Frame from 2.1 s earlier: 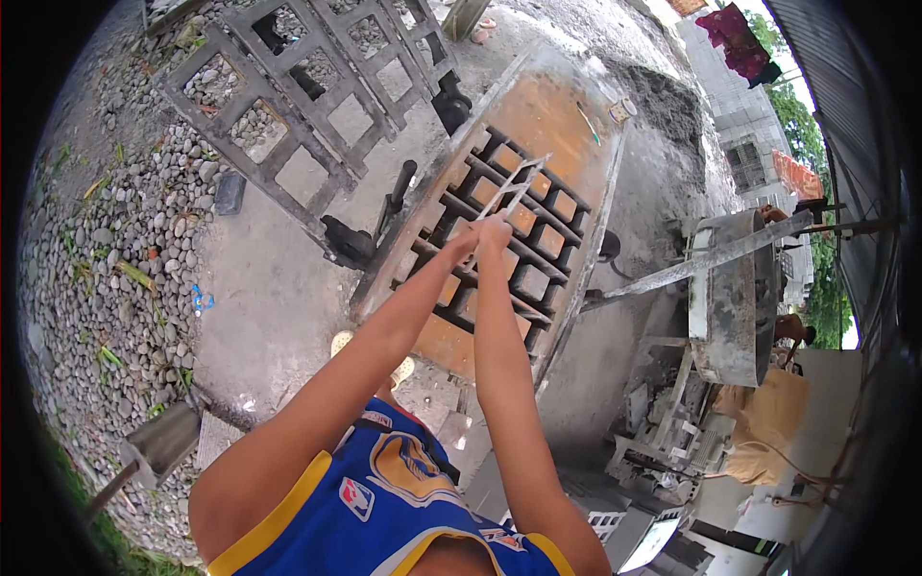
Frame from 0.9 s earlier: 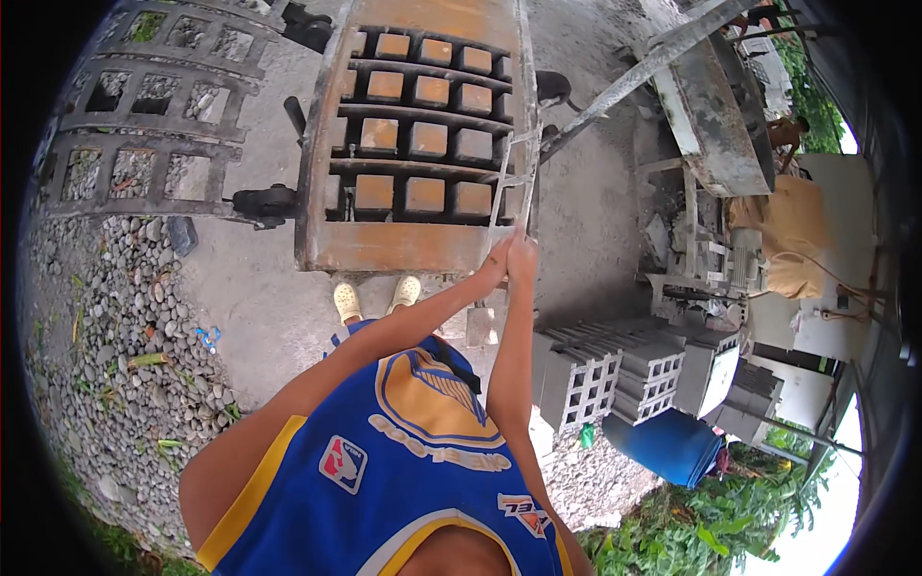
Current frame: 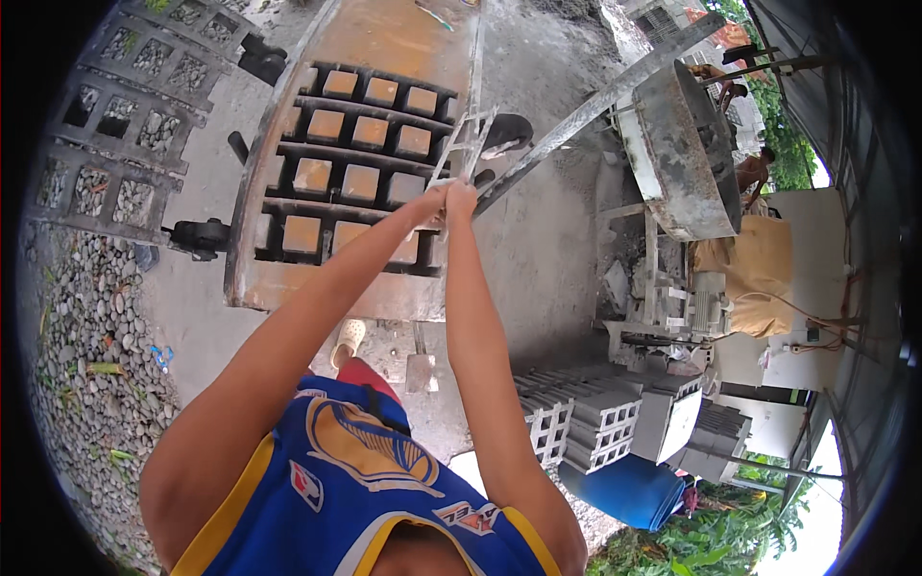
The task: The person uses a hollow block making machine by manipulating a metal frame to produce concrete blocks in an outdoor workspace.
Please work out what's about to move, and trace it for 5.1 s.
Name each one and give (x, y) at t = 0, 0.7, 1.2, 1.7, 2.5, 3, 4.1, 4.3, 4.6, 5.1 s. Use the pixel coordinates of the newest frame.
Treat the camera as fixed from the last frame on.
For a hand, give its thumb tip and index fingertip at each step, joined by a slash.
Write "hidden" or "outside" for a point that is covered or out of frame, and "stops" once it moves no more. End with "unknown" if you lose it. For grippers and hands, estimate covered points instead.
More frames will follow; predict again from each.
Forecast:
ladder-shaped metal frame: (458, 161) (443, 320) (388, 199) (275, 209) (447, 261) (389, 211) (299, 174) (326, 226) (383, 259) (320, 238)
left hand: (457, 178)/(465, 190) (454, 377)/(454, 393) (397, 232)/(398, 251) (286, 253)/(287, 244) (297, 288)/(312, 291) (198, 348)/(204, 360) (301, 219)/(310, 214) (322, 280)/(328, 278) (359, 311)/(371, 323) (300, 303)/(313, 297)
right hand: (466, 167)/(457, 183) (441, 365)/(432, 380) (385, 219)/(381, 241) (278, 234)/(276, 257) (451, 278)/(445, 292) (383, 194)/(382, 214) (313, 171)/(314, 191) (334, 244)/(332, 261) (384, 278)/(376, 301) (315, 264)/(311, 287)

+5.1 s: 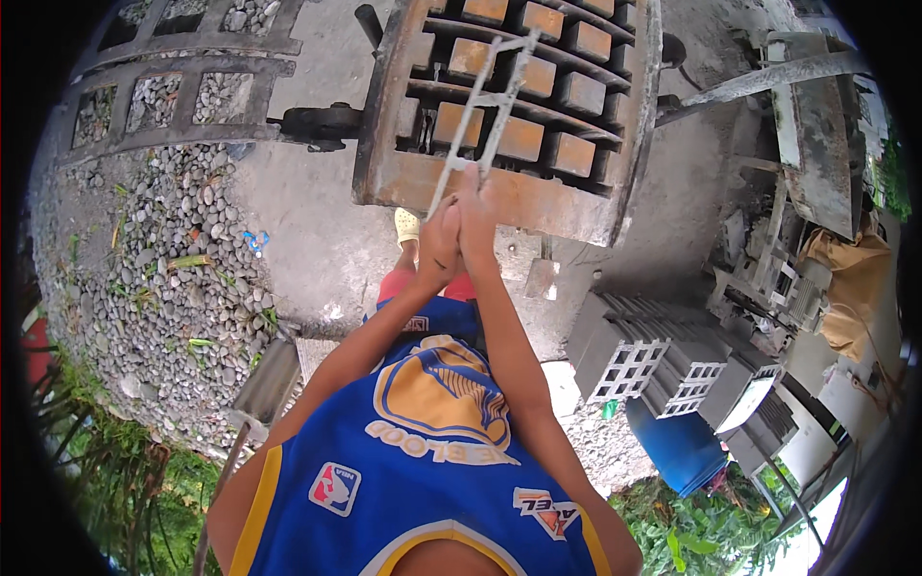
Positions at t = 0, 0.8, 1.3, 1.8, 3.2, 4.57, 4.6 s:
ladder-shaped metal frame: (480, 132) (608, 233) (632, 127) (589, 173) (657, 245) (566, 292) (567, 287)
left hand: (449, 205)/(461, 197) (594, 294)/(588, 286) (645, 154)/(620, 179) (599, 250)/(586, 214) (602, 318)/(607, 290) (552, 355)/(546, 349) (553, 351)/(546, 344)
right hand: (472, 162)/(461, 185) (614, 261)/(602, 275) (625, 140)/(621, 156) (576, 194)/(572, 208) (602, 265)/(586, 275) (533, 327)/(544, 331) (534, 322)/(545, 327)

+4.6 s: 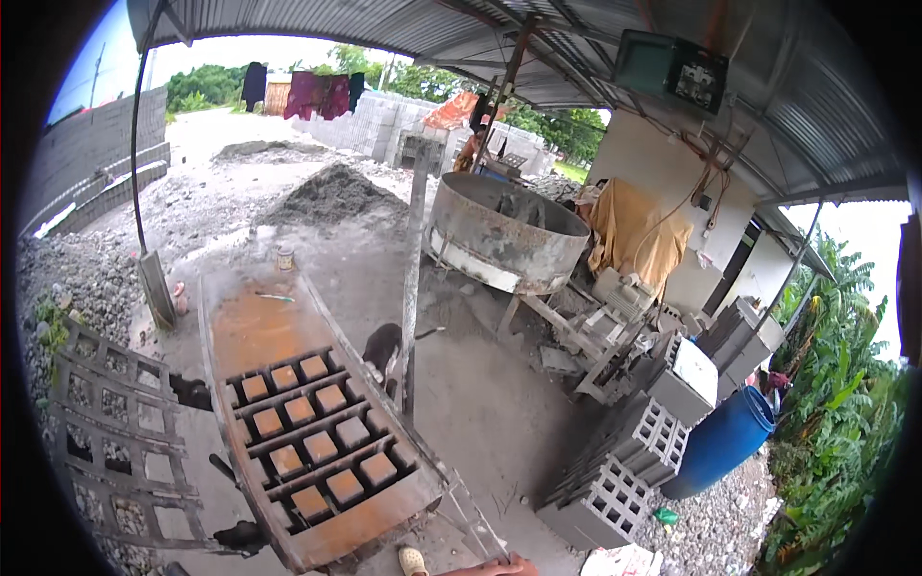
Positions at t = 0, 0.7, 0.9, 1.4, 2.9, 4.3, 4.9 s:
ladder-shaped metal frame: (477, 527) (402, 431) (424, 479) (446, 506) (421, 496) (435, 520) (448, 521)
left hand: (515, 560)/(514, 562) (443, 481)/(435, 477) (487, 522)/(473, 516) (484, 536)/(482, 540) (457, 525)/(455, 527) (454, 542)/(462, 548) (473, 544)/(476, 556)
right hand: (491, 563)/(503, 557) (421, 477)/(430, 482) (455, 513)/(467, 518) (462, 536)/(469, 539) (432, 526)/(437, 523) (449, 554)/(452, 554) (464, 562)/(461, 558)

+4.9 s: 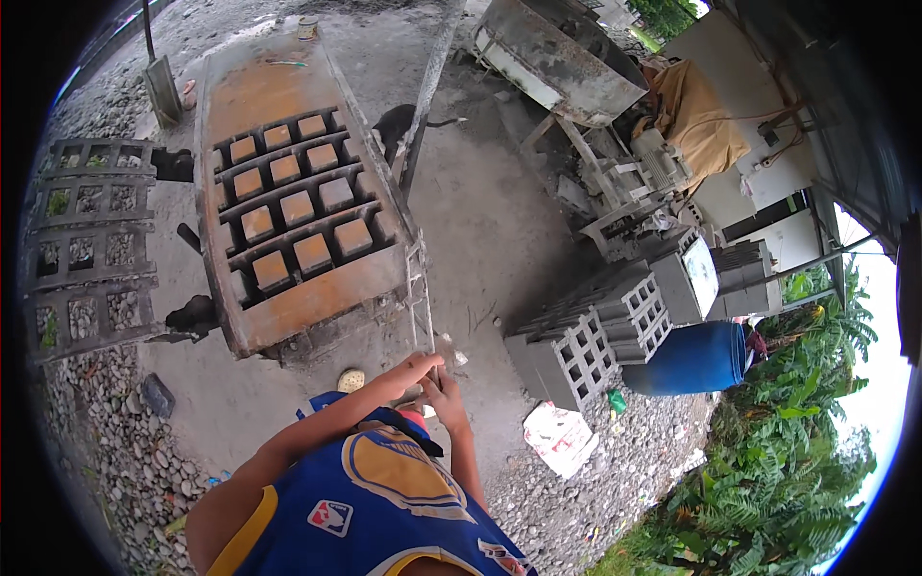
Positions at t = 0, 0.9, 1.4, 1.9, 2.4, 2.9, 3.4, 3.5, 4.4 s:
ladder-shaped metal frame: (421, 320) (423, 284) (444, 326) (443, 323) (440, 319) (400, 319) (376, 302) (372, 301) (367, 283)
left hand: (439, 354)/(438, 370) (441, 278)/(440, 297) (466, 321)/(467, 337) (463, 322)/(463, 342) (463, 333)/(456, 348) (420, 317)/(421, 334) (396, 302)/(396, 318) (392, 303)/(392, 319) (382, 286)/(384, 302)
right hand: (424, 373)/(422, 369) (432, 322)/(424, 324) (503, 399)/(471, 373) (500, 408)/(473, 376) (456, 406)/(453, 396) (428, 385)/(423, 386) (405, 365)/(399, 366) (399, 365)/(394, 366) (387, 345)/(387, 352)

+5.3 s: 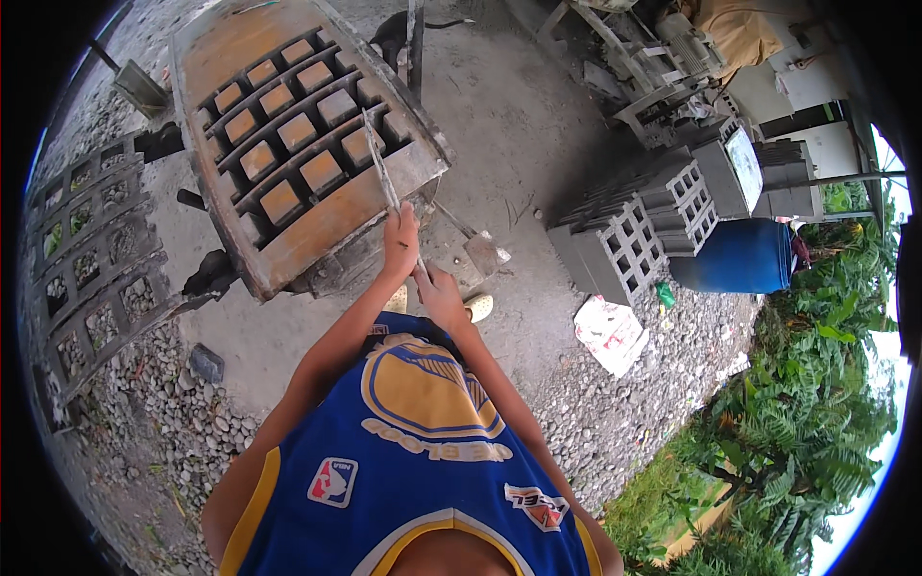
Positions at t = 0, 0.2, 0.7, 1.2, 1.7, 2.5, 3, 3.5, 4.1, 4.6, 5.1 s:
ladder-shaped metal frame: (392, 199) (393, 192) (380, 191) (386, 199) (397, 198) (422, 214) (451, 206) (454, 231) (457, 226) (461, 236) (450, 233)
left hand: (403, 197)/(410, 216) (409, 198)/(414, 219) (400, 200)/(407, 215) (405, 203)/(410, 224) (417, 203)/(417, 218) (444, 214)/(442, 232) (473, 196)/(470, 214) (471, 195)/(481, 219) (476, 196)/(486, 219) (481, 201)/(497, 225) (470, 219)/(468, 238)
right hand: (418, 264)/(419, 276) (420, 259)/(419, 272) (419, 264)/(420, 276) (418, 263)/(416, 276) (427, 259)/(421, 272) (456, 273)/(445, 281) (469, 252)/(466, 274) (503, 311)/(480, 261) (522, 299)/(477, 277) (562, 337)/(494, 287) (469, 275)/(466, 281)

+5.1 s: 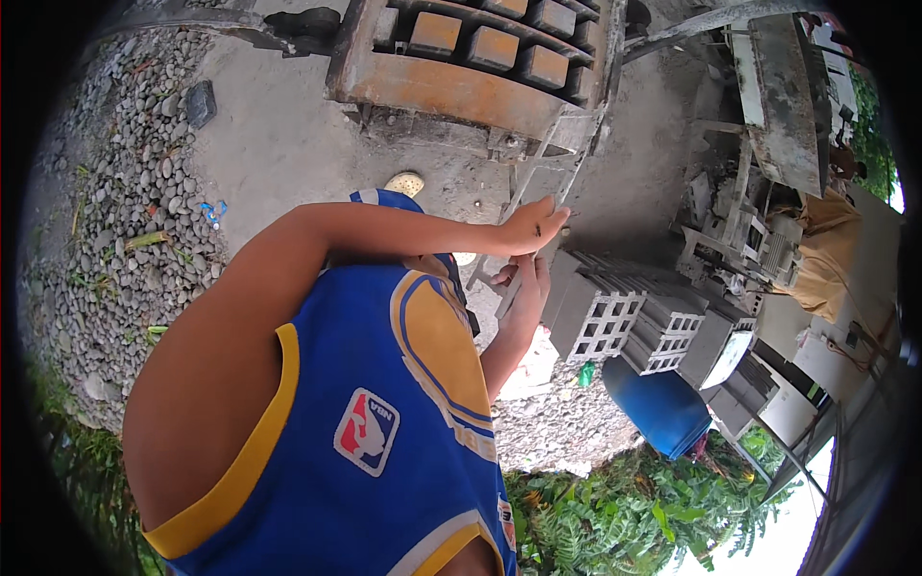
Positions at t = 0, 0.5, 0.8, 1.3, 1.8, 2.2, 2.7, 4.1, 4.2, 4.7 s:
ladder-shaped metal frame: (542, 202) (521, 181) (517, 195) (457, 222) (423, 213) (408, 193) (404, 199) (443, 217) (442, 214) (454, 201)
left hand: (566, 208)/(546, 217) (544, 207)/(523, 214) (533, 229)/(517, 231) (470, 243)/(461, 258) (431, 234)/(425, 247) (411, 219)/(405, 220) (416, 226)/(408, 228) (454, 225)/(440, 238) (452, 224)/(438, 237) (462, 219)/(449, 227)
right hand: (528, 248)/(518, 248) (501, 243)/(495, 241) (489, 258)/(479, 260) (442, 274)/(435, 273) (404, 262)/(402, 261) (382, 246)/(386, 239) (374, 256)/(379, 248) (417, 255)/(409, 257) (416, 252)/(412, 247) (420, 245)/(416, 245)

